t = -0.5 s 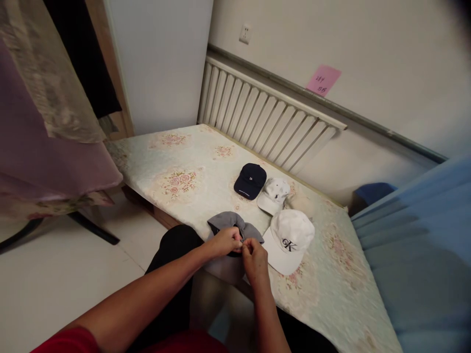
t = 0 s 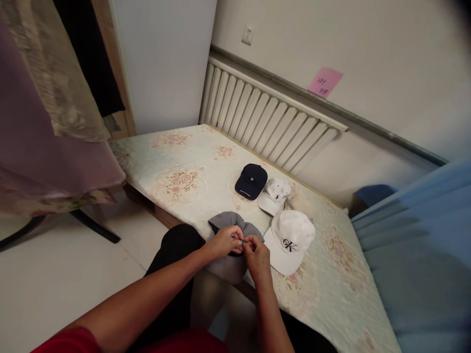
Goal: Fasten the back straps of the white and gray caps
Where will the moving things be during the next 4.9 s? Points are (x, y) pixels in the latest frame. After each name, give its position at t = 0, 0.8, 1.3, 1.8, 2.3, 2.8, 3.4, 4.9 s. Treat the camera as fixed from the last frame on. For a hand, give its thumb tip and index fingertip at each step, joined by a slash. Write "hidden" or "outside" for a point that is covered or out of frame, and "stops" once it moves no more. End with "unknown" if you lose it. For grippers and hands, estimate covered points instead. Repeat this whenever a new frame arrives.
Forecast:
gray baseball cap: (231, 243) (228, 245) (229, 243) (233, 239) (256, 231) (270, 246) (280, 250) (273, 251)
left hand: (245, 244)/(243, 239) (247, 247)/(244, 241) (244, 239)/(245, 235) (228, 221)/(236, 223) (235, 211)/(248, 204) (242, 216)/(257, 211) (256, 226)/(271, 223) (279, 251)/(290, 244)
right hand: (246, 244)/(243, 242) (255, 240)/(254, 243) (250, 236)/(246, 237) (257, 235)/(256, 230) (286, 238)/(282, 225) (306, 255)/(307, 244) (321, 264)/(303, 241) (288, 255)/(283, 243)

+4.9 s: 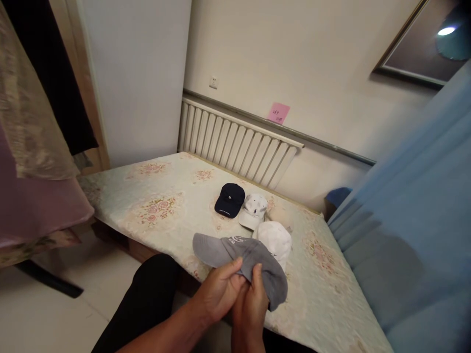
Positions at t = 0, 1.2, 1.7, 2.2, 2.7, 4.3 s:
gray baseball cap: (243, 262) (232, 284) (231, 286) (235, 301) (225, 276) (227, 234)
left hand: (244, 258)/(254, 250) (212, 242)/(230, 247) (213, 258)/(228, 263) (220, 256)/(238, 263) (218, 246)/(229, 246) (221, 222)/(221, 223)
right hand: (257, 263)/(255, 254) (268, 266)/(260, 263) (262, 271)/(253, 262) (267, 283)/(257, 272) (254, 272)/(246, 265) unknown

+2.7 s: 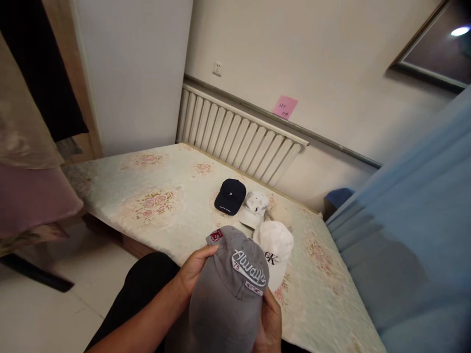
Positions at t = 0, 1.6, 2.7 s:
gray baseball cap: (230, 285) (227, 233) (230, 233)
left hand: (221, 250)/(233, 250) (221, 219)/(221, 220) (211, 260)/(207, 239)

